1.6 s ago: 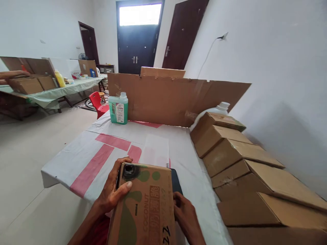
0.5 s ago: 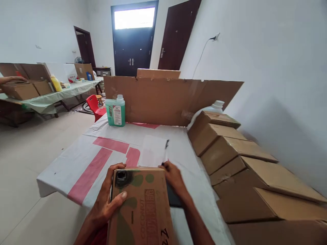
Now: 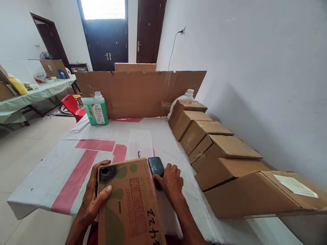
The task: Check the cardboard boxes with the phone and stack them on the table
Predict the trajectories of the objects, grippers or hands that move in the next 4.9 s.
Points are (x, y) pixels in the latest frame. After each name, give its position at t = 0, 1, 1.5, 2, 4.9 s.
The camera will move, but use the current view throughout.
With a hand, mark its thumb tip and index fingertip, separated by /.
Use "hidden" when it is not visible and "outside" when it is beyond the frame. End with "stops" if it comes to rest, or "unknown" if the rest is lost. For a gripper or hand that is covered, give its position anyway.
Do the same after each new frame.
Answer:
cardboard box with green coconut print: (128, 204) (114, 206) (146, 179) (146, 174) (88, 119)
black smartphone: (156, 170) (132, 201) (113, 198) (120, 197) (167, 174)
left hand: (109, 182)/(107, 163) (114, 186)/(111, 165) (110, 185)/(106, 171) (109, 184)/(108, 165) (83, 118)/(81, 121)
right hand: (154, 173)/(161, 167) (149, 174)/(116, 204) (128, 176)/(99, 196) (132, 180)/(104, 194) (91, 124)/(100, 117)

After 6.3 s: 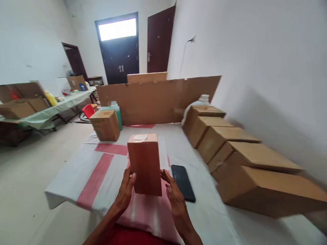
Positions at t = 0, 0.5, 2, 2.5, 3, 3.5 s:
narrow cardboard box with white end label: (145, 165) (130, 158) (137, 196) stops
clear pen with black cap: (154, 164) (154, 164) (155, 170) (161, 160) (163, 173) (159, 165)
left hand: (134, 172)/(136, 163) (115, 169)/(118, 161) (132, 174)/(129, 159) (137, 181)/(133, 159) (138, 183)/(134, 158) (137, 179)/(133, 158)
right hand: (169, 185)/(163, 170) (151, 157)/(140, 156) (157, 179)/(156, 186) (156, 168)/(158, 172) (143, 171)/(141, 172) (160, 172)/(163, 175)

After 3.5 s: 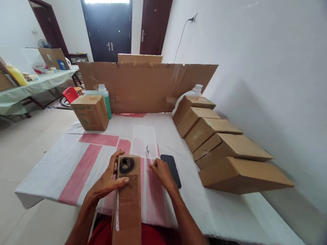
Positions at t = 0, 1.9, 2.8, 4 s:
narrow cardboard box with white end label: (128, 201) (110, 197) (122, 199) (99, 157)
clear pen with black cap: (150, 156) (148, 165) stops
black smartphone: (172, 170) (126, 196) (167, 167) (173, 171)
left hand: (128, 177)/(123, 152) (126, 177)/(120, 153) (117, 173)/(113, 153) (83, 165)/(86, 148)
right hand: (151, 163)/(153, 166) (135, 179)/(111, 199) (170, 156)/(165, 165) (118, 154)/(109, 148)

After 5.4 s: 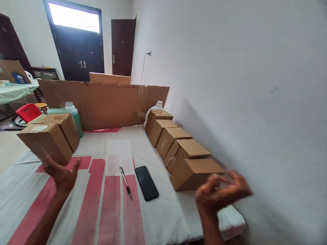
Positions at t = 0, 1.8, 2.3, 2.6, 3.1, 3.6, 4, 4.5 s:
flat cardboard box with black ring mark: (195, 174) (94, 177) (92, 178) (97, 225) (109, 238) outside (111, 244) (112, 235)
clear pen with black cap: (126, 182) (126, 182) (126, 182) (126, 182) (130, 169) (118, 205) (132, 186) (125, 171)
left hand: (83, 158)/(48, 155) (65, 185)/(74, 173) (71, 176)/(72, 169) (87, 199)/(76, 181) (102, 223)/(87, 189) (111, 231)/(92, 187) (109, 232)/(91, 189) (105, 221)/(87, 191)

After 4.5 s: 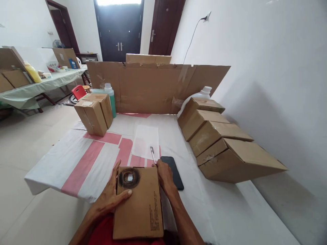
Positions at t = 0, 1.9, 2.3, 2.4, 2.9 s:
flat cardboard box with black ring mark: (138, 202) (160, 189) (160, 191) (160, 192) (130, 183)
black smartphone: (173, 172) (141, 200) (141, 203) (142, 201) (176, 181)
left hand: (131, 189)/(118, 161) (136, 196)/(125, 165) unknown
right hand: (154, 165)/(155, 167) (154, 192)/(127, 197) (149, 194)/(128, 193) (154, 193)/(131, 194) (183, 171)/(179, 178)

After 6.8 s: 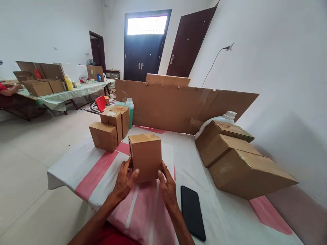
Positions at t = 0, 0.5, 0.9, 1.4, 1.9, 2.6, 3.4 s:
taped cardboard box with torn corner: (146, 158) (144, 156) (145, 162) (142, 169) (138, 189) (145, 200) (153, 213)
clear pen with black cap: (173, 179) (173, 179) (173, 179) (173, 179) (173, 179) (185, 186) (213, 214)
left hand: (136, 169)/(133, 158) (140, 175)/(132, 155) (138, 177)/(130, 154) (130, 158)/(130, 152) (140, 165)/(137, 159) (157, 194)/(150, 170) (167, 205)/(159, 180)
right hand: (159, 171)/(161, 161) (165, 165)/(158, 159) (167, 168)/(157, 163) (163, 174)/(158, 182) (156, 208)/(151, 204) (181, 183)/(181, 190) (169, 193)/(168, 197)

